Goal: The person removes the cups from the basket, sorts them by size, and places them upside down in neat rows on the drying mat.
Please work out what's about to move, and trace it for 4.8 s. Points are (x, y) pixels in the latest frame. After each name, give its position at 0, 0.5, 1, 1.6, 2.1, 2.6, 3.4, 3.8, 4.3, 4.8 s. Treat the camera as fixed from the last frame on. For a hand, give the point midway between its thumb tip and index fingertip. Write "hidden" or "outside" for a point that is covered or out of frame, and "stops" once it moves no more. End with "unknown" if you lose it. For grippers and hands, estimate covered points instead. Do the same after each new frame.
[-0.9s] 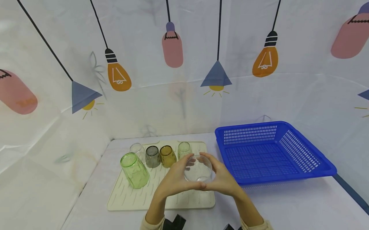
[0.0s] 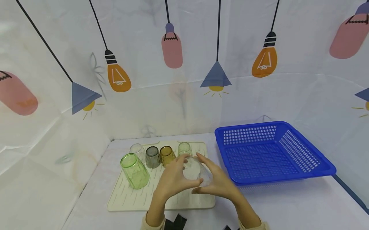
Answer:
tall clear glass: (192, 170) (193, 168) (195, 165) (200, 164) (203, 164) (203, 163) (199, 162) (192, 161) (178, 161) (167, 164)
left hand: (197, 169) (180, 162) (177, 160) (183, 161) (179, 171) (137, 194) (113, 198) (115, 194) stops
right hand: (195, 173) (209, 171) (215, 167) (212, 163) (214, 159) (212, 157) (206, 157) (196, 154) (178, 155) (164, 159)

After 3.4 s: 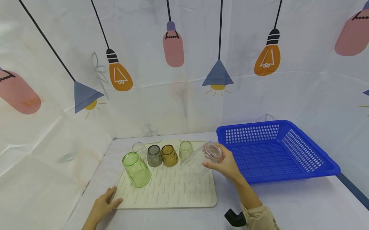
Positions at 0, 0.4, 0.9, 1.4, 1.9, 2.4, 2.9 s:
tall clear glass: (201, 161) (193, 160) (179, 160) (168, 163) (162, 167) (158, 169) (157, 169)
right hand: (207, 156) (198, 153) (180, 154) (165, 158) (157, 163) (152, 164) (150, 165)

